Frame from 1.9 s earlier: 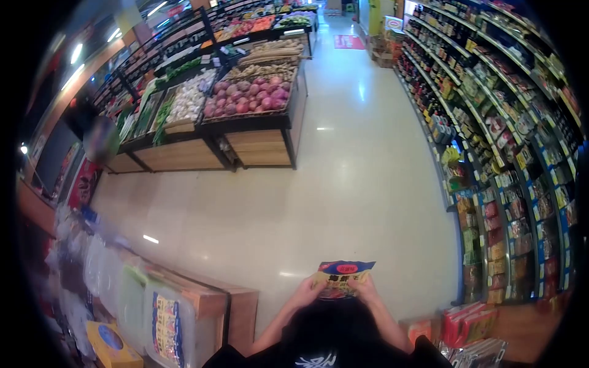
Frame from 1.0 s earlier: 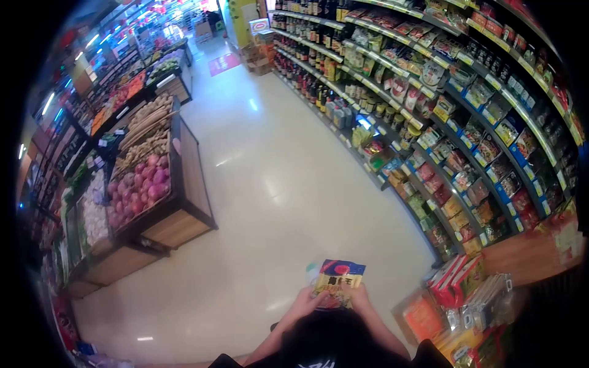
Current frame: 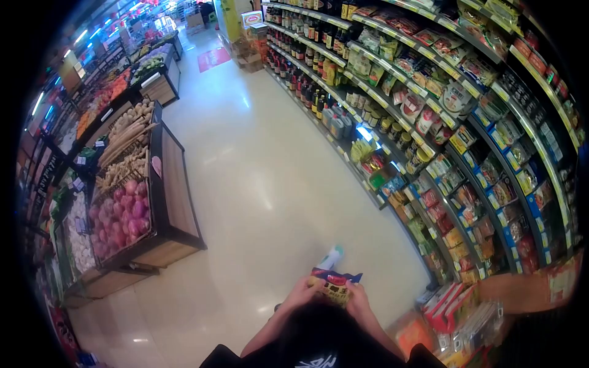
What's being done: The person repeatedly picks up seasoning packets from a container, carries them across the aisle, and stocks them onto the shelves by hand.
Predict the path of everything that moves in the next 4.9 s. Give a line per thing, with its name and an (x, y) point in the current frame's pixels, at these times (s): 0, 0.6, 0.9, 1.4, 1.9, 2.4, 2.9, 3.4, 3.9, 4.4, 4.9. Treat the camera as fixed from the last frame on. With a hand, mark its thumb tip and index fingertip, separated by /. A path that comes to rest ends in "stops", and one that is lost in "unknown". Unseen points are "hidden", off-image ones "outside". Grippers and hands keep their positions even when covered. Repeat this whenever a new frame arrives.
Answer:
yellow and blue seasoning packet: (335, 286) (374, 211) (389, 181) (422, 143) (469, 64) (475, 66) stops
left hand: (324, 283)/(327, 282) (364, 207)/(365, 207) (381, 168)/(382, 172) (408, 142)/(408, 143) (456, 62)/(460, 57) (463, 66)/(467, 59) (463, 66)/(468, 59) (394, 156)/(397, 157) (393, 184)/(403, 186) (416, 166)/(418, 165) (393, 193)/(390, 190)
right hand: (348, 280)/(342, 280) (384, 205)/(383, 206) (393, 191)/(392, 190) (418, 149)/(419, 148) (466, 66)/(472, 67) (473, 70)/(487, 64) (469, 67)/(479, 63) (429, 142)/(432, 140) (420, 175)/(414, 169) (416, 174)/(411, 168) (400, 197)/(396, 200)

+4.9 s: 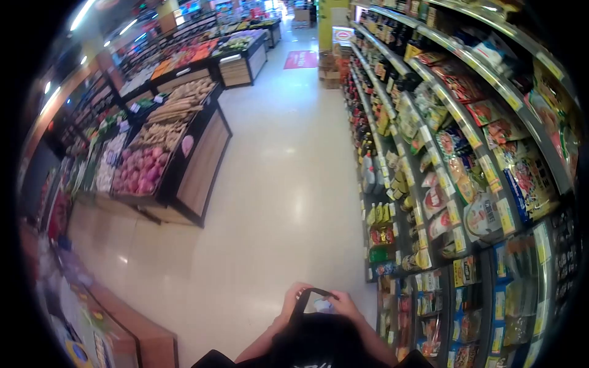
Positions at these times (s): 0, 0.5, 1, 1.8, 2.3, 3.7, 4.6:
left hand: (310, 293)/(311, 288) (245, 334)/(245, 326) (251, 366)/(247, 361) (209, 362)/(211, 362) (182, 365)/(185, 367) outside outside
right hand: (328, 298)/(325, 298) (291, 328)/(290, 327) (222, 363)/(220, 360) outside outside (132, 365)/(132, 362) (100, 360)/(101, 357)

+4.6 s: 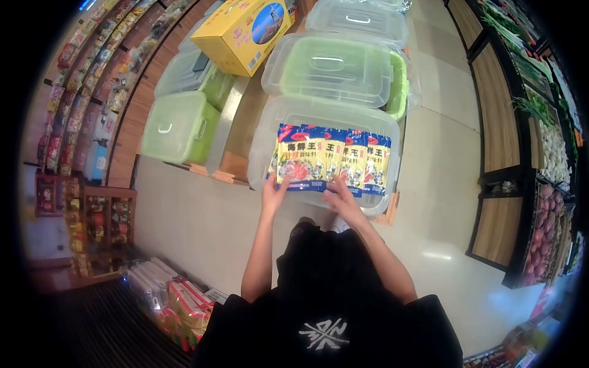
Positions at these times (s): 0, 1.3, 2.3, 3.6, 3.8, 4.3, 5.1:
yellow and blue seasoning packet: (303, 159) (323, 277) (357, 344) outside outside outside outside
left hand: (289, 178)/(285, 174) (305, 273)/(307, 268) (359, 338)/(358, 335) outside outside outside outside
right hand: (327, 193)/(333, 177) (320, 289)/(328, 272) (362, 361)/(364, 352) outside outside outside outside

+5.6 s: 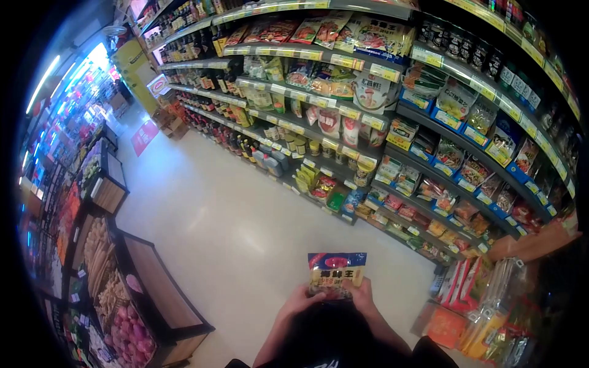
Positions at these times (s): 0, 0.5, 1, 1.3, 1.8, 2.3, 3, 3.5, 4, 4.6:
yellow and blue seasoning packet: (336, 275) (344, 207) (360, 92) (376, 42) (381, 41) (381, 41) (381, 41) (381, 41) (381, 41) hidden
left hand: (326, 292)/(328, 286) (331, 217)/(333, 218) (342, 114)/(343, 99) (361, 51)/(360, 39) (370, 49)/(365, 27) (353, 58)/(345, 44) (339, 224)/(342, 217) (364, 226)/(358, 229) (368, 283)/(363, 275) (377, 334)/(374, 340)
right hand: (344, 281)/(342, 277) (346, 217)/(351, 207) (358, 105)/(370, 93) (370, 53)/(395, 36) (382, 51)/(388, 34) (362, 82)/(366, 69) (362, 193)/(356, 193) (379, 210)/(377, 208) (388, 269)/(377, 268) (380, 303)/(374, 309)

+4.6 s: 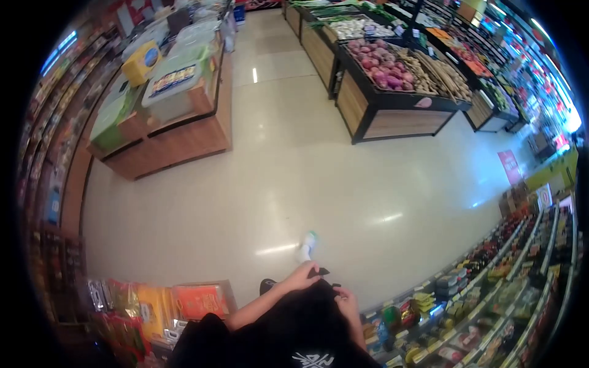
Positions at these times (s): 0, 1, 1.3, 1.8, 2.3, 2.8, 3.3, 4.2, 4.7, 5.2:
yellow and blue seasoning packet: hidden (167, 82) (167, 82) (167, 82) (167, 82) (167, 82) (167, 82) (168, 84) (173, 94) (192, 98)
left hand: (320, 278)/(316, 271) (258, 195)/(260, 193) (253, 175)/(245, 178) (211, 140)/(214, 138) (199, 135)/(203, 132) (185, 107)/(186, 108) (166, 82)/(163, 82) (160, 87)/(160, 90) (166, 88)/(170, 93) (188, 92)/(192, 99)
right hand: (335, 298)/(334, 290) (292, 190)/(289, 183) (273, 179)/(272, 176) (240, 137)/(243, 134) (219, 118)/(221, 115) (206, 96)/(205, 96) (175, 77)/(178, 75) (168, 79)/(171, 81) (172, 92)/(173, 96) (182, 90)/(187, 91)

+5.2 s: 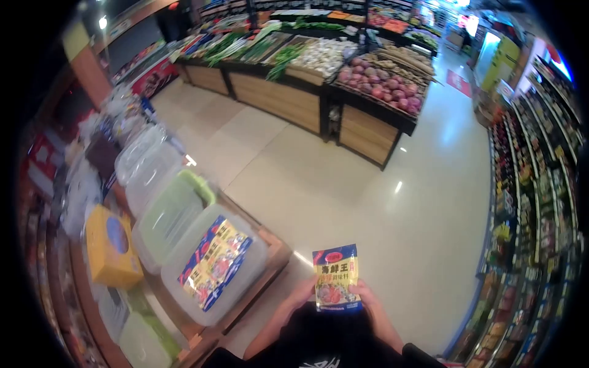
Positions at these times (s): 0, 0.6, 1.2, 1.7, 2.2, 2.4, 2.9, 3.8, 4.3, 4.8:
yellow and blue seasoning packet: (337, 278) (422, 279) (448, 282) (479, 257) (497, 239) (499, 236) (511, 229) (527, 236) (546, 227) (566, 226)
left hand: (316, 274)/(327, 276) (420, 268)/(417, 273) (456, 265)/(452, 274) (482, 242)/(478, 249) (496, 231)/(493, 233) (498, 229)/(496, 231) (515, 221)/(512, 225) (530, 228)/(528, 230) (546, 218)/(546, 220) (563, 216)/(565, 219)
right hand: (348, 288)/(338, 280) (441, 277)/(431, 270) (464, 279)/(460, 275) (490, 257)/(487, 254) (511, 232)/(508, 231) (510, 229)/(508, 230) (519, 226)/(517, 226) (532, 234)/(530, 235) (547, 223)/(548, 226) (563, 223)/(564, 227)

